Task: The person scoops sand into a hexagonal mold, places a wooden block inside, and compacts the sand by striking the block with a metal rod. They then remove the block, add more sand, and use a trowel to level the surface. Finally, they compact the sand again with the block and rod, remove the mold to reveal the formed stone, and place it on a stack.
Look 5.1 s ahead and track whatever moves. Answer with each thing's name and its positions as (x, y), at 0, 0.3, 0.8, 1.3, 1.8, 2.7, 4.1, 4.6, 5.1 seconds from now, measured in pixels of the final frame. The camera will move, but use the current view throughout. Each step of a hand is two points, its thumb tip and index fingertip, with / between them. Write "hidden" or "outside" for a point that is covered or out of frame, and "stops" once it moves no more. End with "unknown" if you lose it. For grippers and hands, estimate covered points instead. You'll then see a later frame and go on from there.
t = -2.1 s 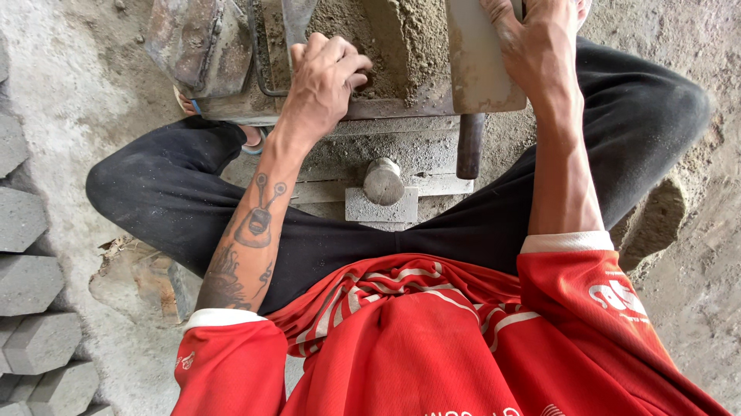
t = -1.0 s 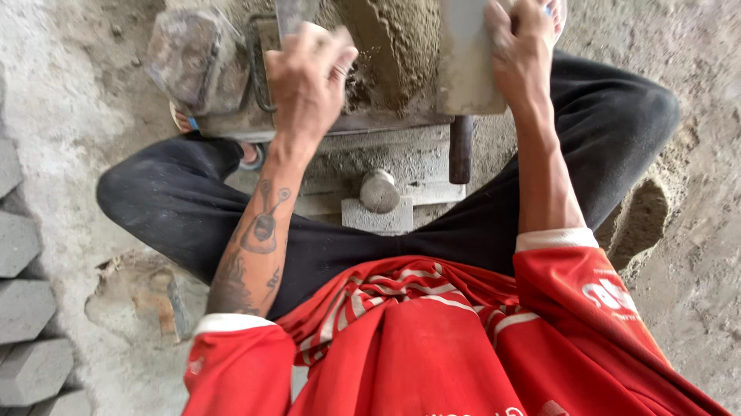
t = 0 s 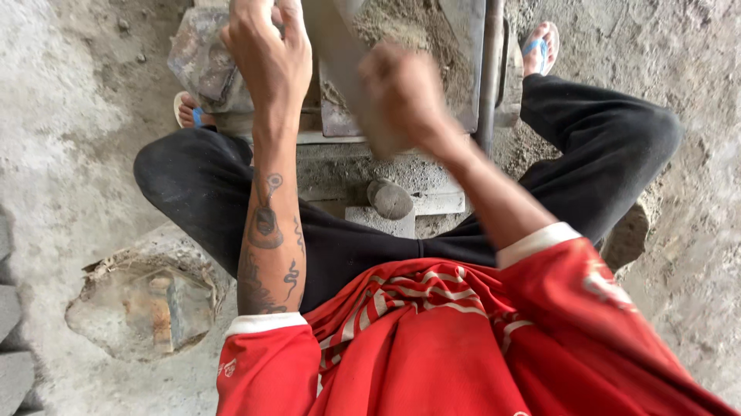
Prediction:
flat metal scraper blade: (347, 69) (410, 58) (413, 91) (460, 67) (510, 42) (507, 58) (536, 29) (362, 60) (505, 70)
left hand: outside outside outside outside (357, 11)/outside (395, 63)/(396, 42) (450, 1)/outside outside (358, 27)/outside
right hand: (385, 63)/(378, 62) (423, 35)/(438, 50) (440, 80)/(444, 85) unknown

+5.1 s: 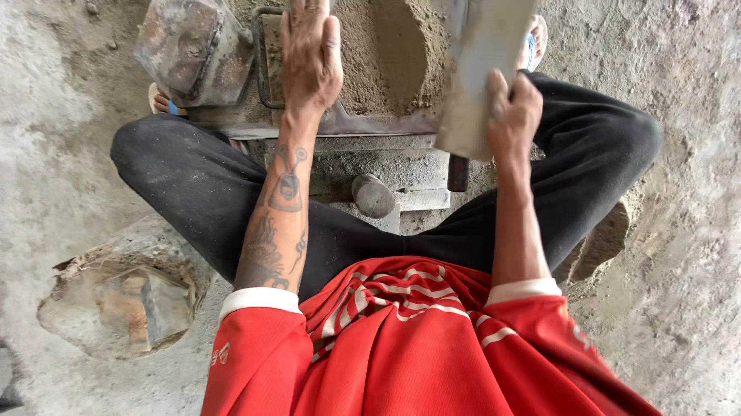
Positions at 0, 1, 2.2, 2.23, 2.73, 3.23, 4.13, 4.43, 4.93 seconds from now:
flat metal scraper blade: (486, 72) (366, 104) (424, 57) (437, 60) (383, 77) (663, 247) (590, 241) (576, 242) (576, 242)
left hand: (333, 24)/outside outside (355, 35)/outside (356, 36)/outside (370, 12)/outside (713, 195)/(701, 199) (550, 212)/(537, 215) (624, 199)/(618, 184) (331, 43)/(310, 19)
right hand: (490, 67)/(495, 102) (402, 76)/(394, 82) (445, 53)/(435, 75) (459, 57)/(450, 82) (394, 64)/(384, 70) (683, 213)/(663, 242) (564, 249)/(558, 253) (540, 218)/(537, 221) (623, 20)/(605, 21)

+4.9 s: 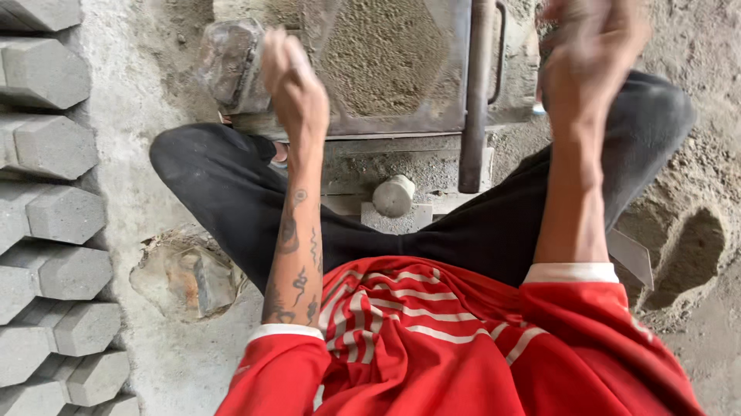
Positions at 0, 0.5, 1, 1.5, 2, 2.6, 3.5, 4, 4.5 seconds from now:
left hand: (300, 49)/(292, 30) (300, 45)/(289, 7) (313, 8)/outside (309, 7)/outside (314, 1)/(321, 9) (305, 49)/(279, 13) (246, 81)/(247, 39) (275, 70)/(280, 36) (281, 63)/(275, 32)
right hand: outside outside/(495, 14) (394, 29)/outside outside outside (418, 33)/outside (329, 100)/(374, 42) (367, 120)/(417, 42) (391, 78)/(437, 28)

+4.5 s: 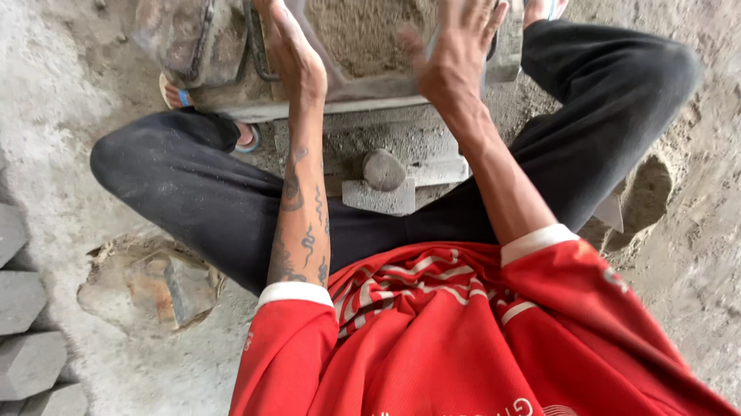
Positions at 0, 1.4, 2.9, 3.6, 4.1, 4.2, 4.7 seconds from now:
hexagonal press block with handle: (189, 35) (189, 35) (198, 28) (142, 5) (327, 12) (359, 20) (386, 14)
left hand: (277, 11)/outside outside (203, 37)/(151, 19) (141, 46)/(95, 1) (276, 13)/outside (313, 24)/outside (348, 19)/outside
right hand: (399, 33)/outside outside outside (169, 3)/outside (337, 22)/outside (356, 30)/outside (384, 25)/outside

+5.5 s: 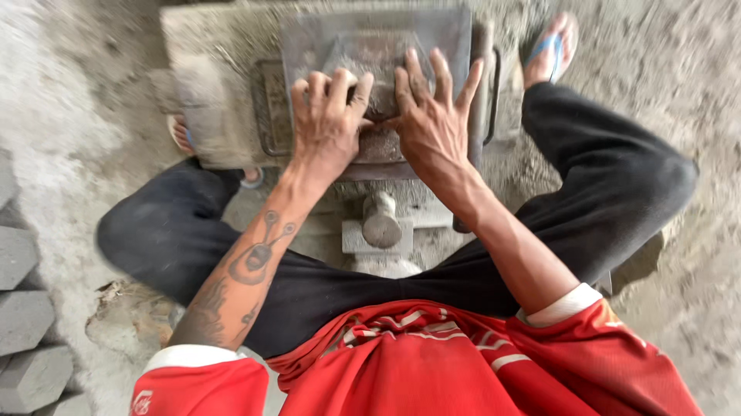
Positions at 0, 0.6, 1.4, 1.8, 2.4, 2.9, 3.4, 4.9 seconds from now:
thick metal rod: (478, 116) (473, 135) (394, 151) (437, 133) (417, 145) (411, 150) (432, 133) (389, 154)
left hand: (370, 113)/(364, 72) (333, 121)/(263, 66) (316, 95)/(230, 84) (317, 102)/(220, 80) (315, 98)/(212, 77) (313, 102)/(210, 82) (316, 110)/(214, 86) (346, 134)/(318, 68)
right hand: (410, 115)/(401, 68) (475, 157)/(470, 175) (399, 154)/(393, 193) (400, 173)/(373, 214) (401, 192)/(387, 226) (426, 175)/(411, 216) (435, 189)/(423, 238) (382, 187)/(377, 231)

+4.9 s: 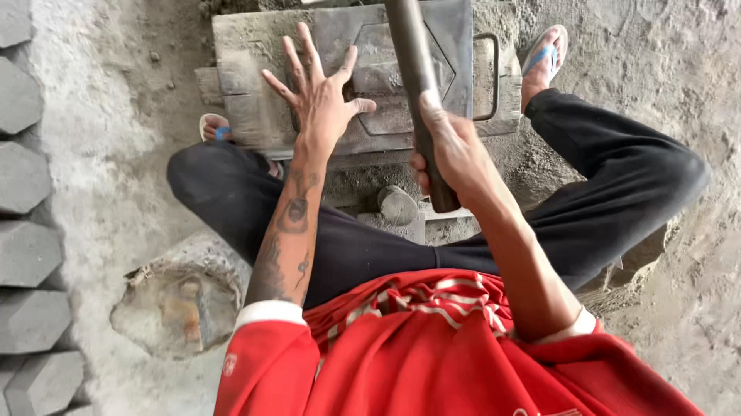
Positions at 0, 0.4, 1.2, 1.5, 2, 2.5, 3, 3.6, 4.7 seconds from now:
thick metal rod: (421, 92) (413, 108) (447, 176) (436, 205) (402, 116) (411, 117) (426, 125) (548, 90) (516, 166)
left hand: (374, 112)/(353, 53) (374, 112)/(342, 53) (377, 121)/(345, 42) (376, 123)/(356, 46) (379, 127)/(364, 50) (378, 127)/(366, 54) (380, 125)/(370, 51) (516, 69)/(512, 32) (353, 123)/(349, 116)
right hand: (421, 105)/(415, 152) (418, 128)/(412, 171) (460, 205)/(474, 256) (447, 212)/(462, 258) (409, 132)/(403, 169) (417, 127)/(409, 172) (431, 146)/(426, 184) (555, 100)/(534, 129) (487, 97)/(493, 92)

